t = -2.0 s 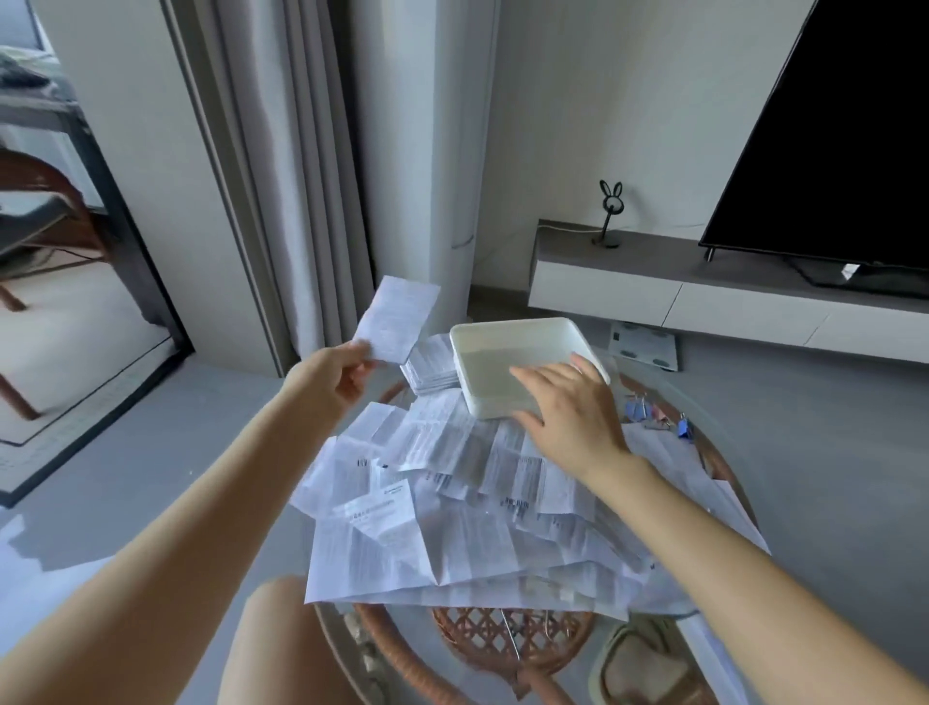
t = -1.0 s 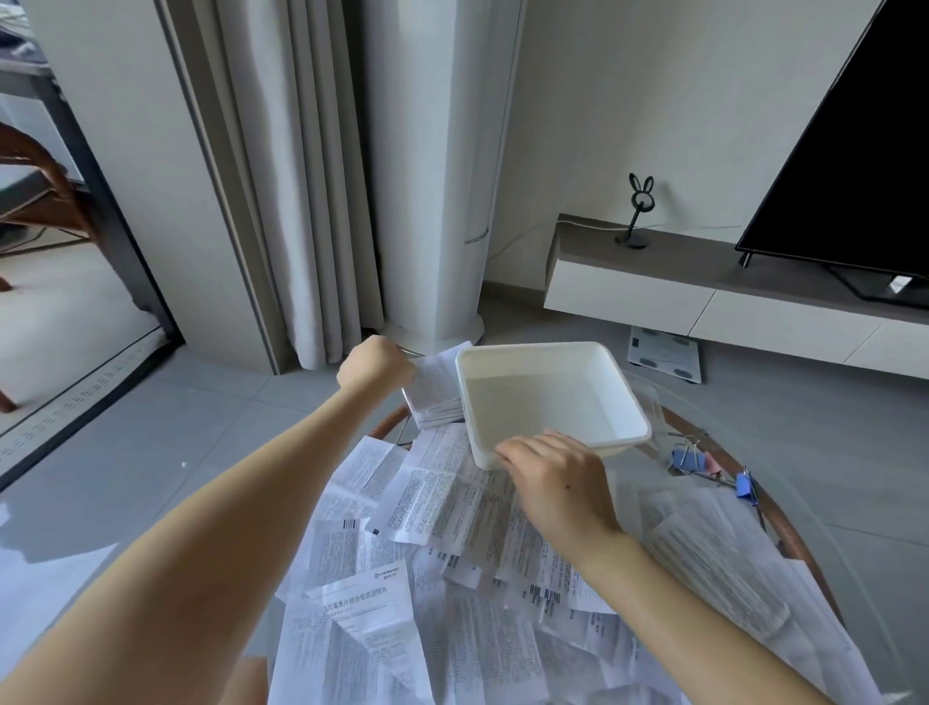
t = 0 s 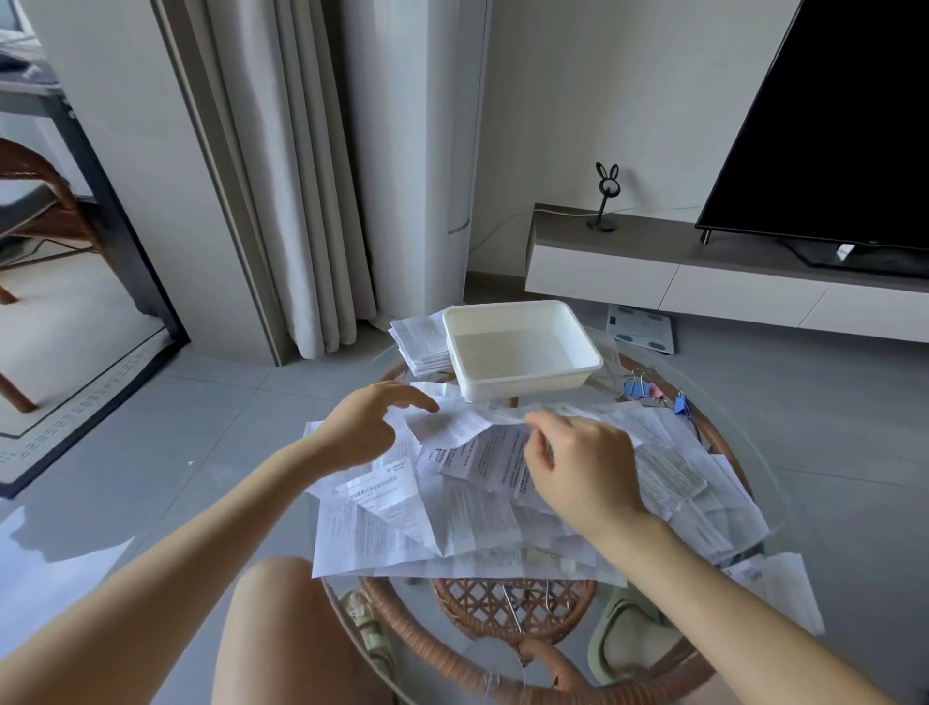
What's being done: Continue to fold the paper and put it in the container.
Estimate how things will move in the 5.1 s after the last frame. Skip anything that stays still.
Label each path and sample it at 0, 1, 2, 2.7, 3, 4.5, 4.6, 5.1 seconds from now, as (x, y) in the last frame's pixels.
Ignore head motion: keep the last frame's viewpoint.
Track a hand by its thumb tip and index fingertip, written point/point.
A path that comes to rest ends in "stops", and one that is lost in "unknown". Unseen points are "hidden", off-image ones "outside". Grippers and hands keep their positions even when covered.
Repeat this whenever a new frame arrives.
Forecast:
white leaflet with dense print: (486, 422) (553, 662) (544, 664) (544, 652) (547, 663) stops
left hand: (366, 424)/(438, 405) outside (531, 665)/(509, 568) (506, 683)/(532, 642) (521, 689)/(531, 668) (526, 688)/(533, 627) stops
right hand: (538, 434)/(527, 435) outside (595, 660)/(663, 688) (595, 627)/(654, 663) (589, 633)/(659, 663) (577, 623)/(643, 646) (577, 621)/(642, 647) (578, 615)/(645, 637)

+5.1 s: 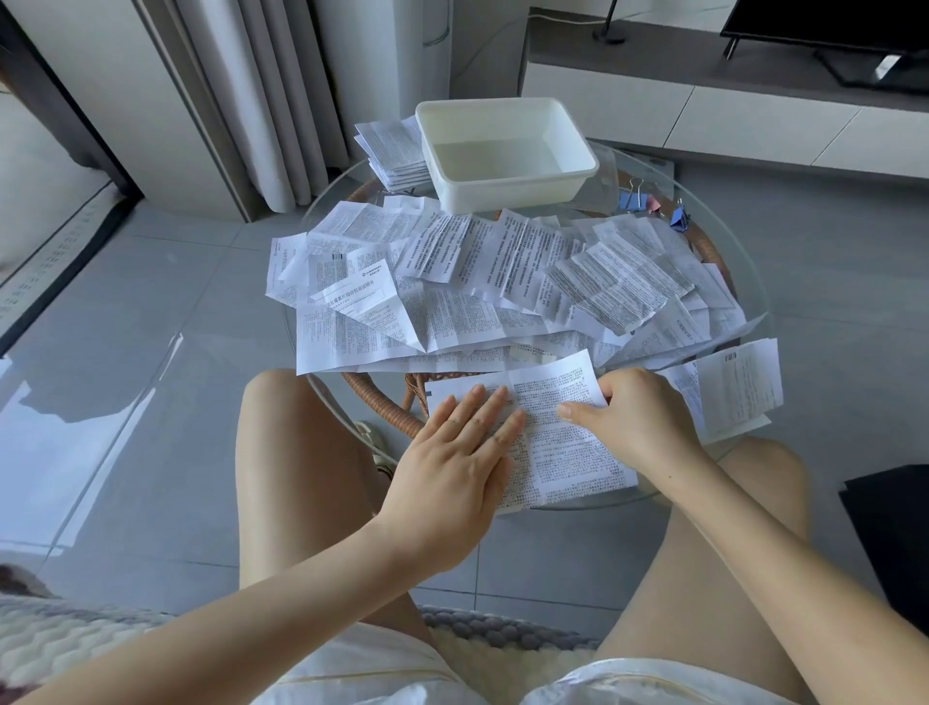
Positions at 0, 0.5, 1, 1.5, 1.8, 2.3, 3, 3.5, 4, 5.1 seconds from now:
white leaflet with dense print: (527, 433) (534, 400) (530, 408) (529, 414) (526, 416) (531, 424) (557, 463) (561, 481) (562, 449) (549, 443)
left hand: (507, 452)/(513, 410) (537, 450)/(521, 400) (540, 464)/(534, 406) (504, 490)/(528, 476) (500, 500)/(508, 485) (538, 473)/(522, 462) (463, 471)/(537, 447) (507, 492)/(534, 475) (509, 462)/(496, 475) (495, 433)/(495, 431)
right hand: (556, 401)/(618, 409) (556, 444)/(564, 414) (624, 450)/(598, 411) (622, 452)/(593, 413) (635, 459)/(599, 410) (543, 490)/(534, 471) (594, 448)/(591, 449) (673, 510)/(618, 451) (614, 482)/(605, 491) (611, 460)/(626, 486)

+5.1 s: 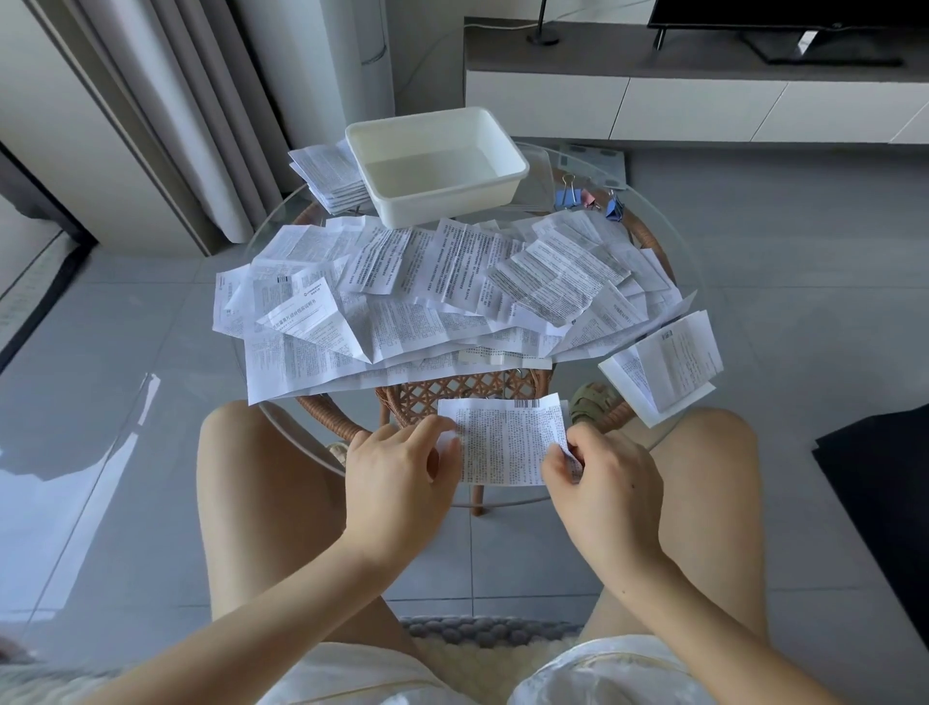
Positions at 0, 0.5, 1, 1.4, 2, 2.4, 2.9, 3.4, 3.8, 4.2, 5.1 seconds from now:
white leaflet with dense print: (502, 440) (502, 440) (502, 440) (503, 437) (509, 442) (506, 441) (504, 484) (490, 461) (491, 459) (491, 456) (396, 207)
left hand: (449, 438)/(451, 435) (448, 438)/(445, 434) (449, 439)/(446, 433) (460, 479)/(508, 467) (438, 471)/(495, 473) (403, 469)/(462, 469) (474, 529)/(486, 484) (457, 484)/(446, 483) (457, 466)/(442, 476) (451, 448)/(432, 480) (358, 165)/(351, 169)
right hand: (563, 449)/(577, 472) (555, 454)/(573, 473) (559, 459)/(575, 472) (561, 454)/(574, 468) (551, 456)/(570, 402) (595, 460)/(560, 411) (577, 490)/(560, 512) (506, 480)/(509, 470) (512, 460)/(519, 465) (516, 460)/(534, 481) (400, 155)/(414, 171)

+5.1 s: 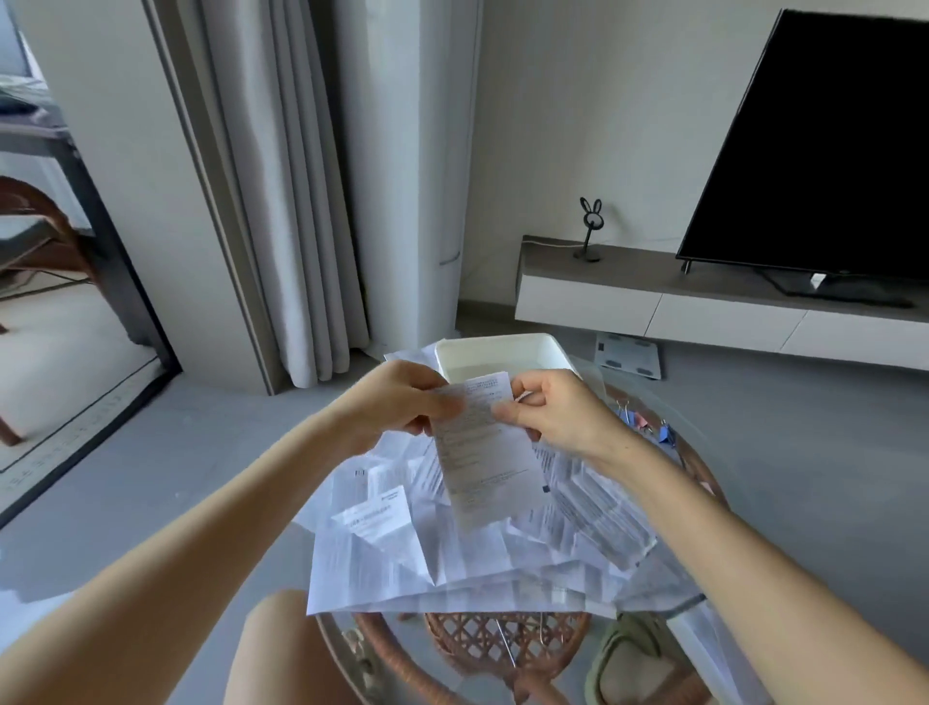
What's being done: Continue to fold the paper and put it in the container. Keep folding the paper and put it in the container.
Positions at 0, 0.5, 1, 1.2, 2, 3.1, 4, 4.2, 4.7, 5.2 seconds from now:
white plastic container: (504, 358) (516, 385) (527, 362) (520, 365) (512, 379) stops
white leaflet with dense print: (486, 448) (411, 341) (423, 362) (424, 363) (417, 369) stops
white leaflet with blue logo: (466, 473) (466, 473) (466, 473) (466, 473) (466, 473) (542, 536) outside outside outside outside
left hand: (458, 407)/(454, 413) (395, 362)/(390, 357) (392, 387)/(394, 377) (387, 378)/(385, 373) (383, 375)/(374, 373) (489, 532)/(487, 507) outside outside outside outside
right hand: (494, 402)/(502, 414) (461, 418)/(470, 402) (514, 384)/(513, 370) (501, 400)/(497, 383) (463, 463)/(477, 437) (604, 522)/(593, 522) outside outside (592, 688)/(611, 703) (585, 679)/outside

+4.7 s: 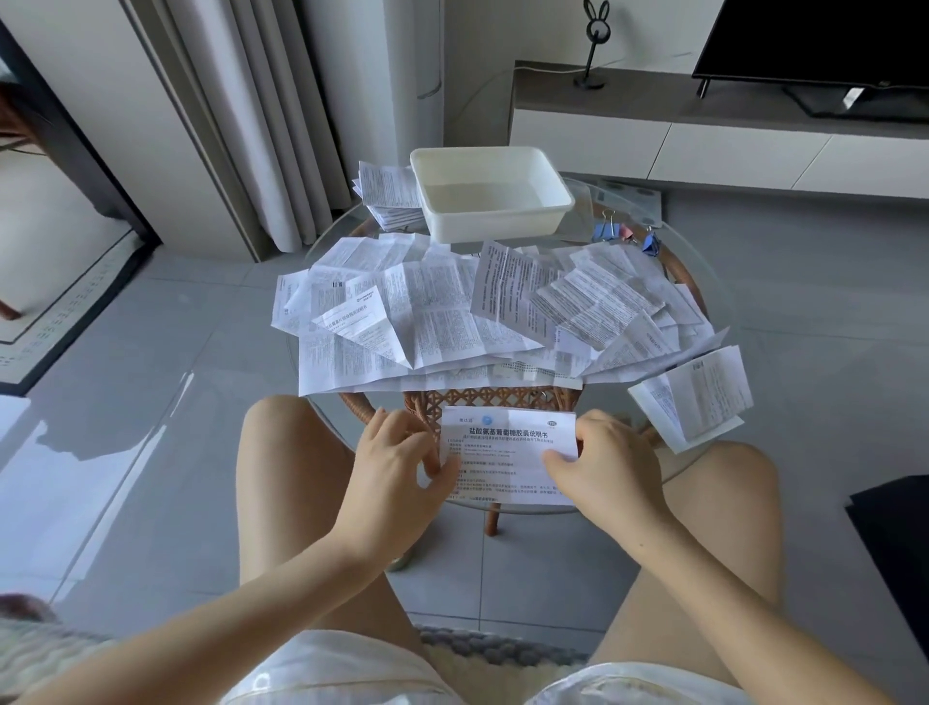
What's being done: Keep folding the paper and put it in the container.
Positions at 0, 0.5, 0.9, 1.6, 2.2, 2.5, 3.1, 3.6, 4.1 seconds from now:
white leaflet with blue logo: (508, 455) (510, 455) (510, 453) (511, 451) (511, 451) (513, 452) (515, 428) (512, 381) (522, 429)
left hand: (452, 452)/(428, 473) (440, 473)/(500, 461) (473, 463)/(499, 444) (484, 458)/(491, 422) (481, 450)/(486, 411) (481, 455)/(483, 411) (469, 428)/(451, 366) (499, 368)/(519, 388) (505, 411)/(502, 422)
right hand: (556, 438)/(572, 448) (551, 435)/(579, 460) (546, 450)/(570, 463) (556, 450)/(568, 461) (551, 460)/(567, 464) (543, 443)/(567, 444) (538, 413)/(552, 411) (543, 401)/(550, 417) (529, 440)/(529, 423)

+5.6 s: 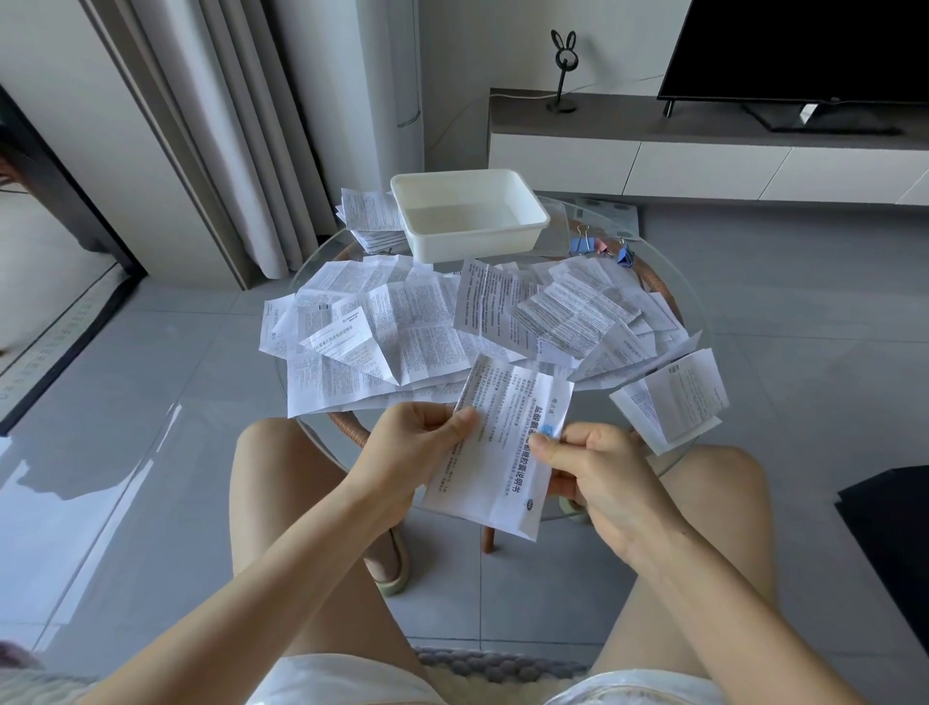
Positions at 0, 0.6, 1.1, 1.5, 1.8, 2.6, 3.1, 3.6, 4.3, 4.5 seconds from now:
white leaflet with blue logo: (498, 446) (491, 502) (534, 501) (523, 495) (541, 501) (464, 465) (513, 479) (506, 462) stops
left hand: (476, 408)/(480, 434) (502, 443)/(476, 466) (466, 444)/(465, 470) (504, 426)/(505, 434) (458, 435)/(463, 446) (441, 417)/(443, 444) (423, 493)/(472, 474) (453, 502)/(488, 493) (494, 459)/(496, 462) (496, 468)/(498, 468)
right hand: (528, 440)/(516, 448) (491, 429)/(507, 445) (533, 433)/(536, 443) (523, 424)/(540, 450) (550, 435)/(564, 460) (574, 409)/(566, 421) (541, 514)/(514, 496) (528, 446)/(574, 466) (536, 450)/(559, 464) (536, 453)/(561, 463)

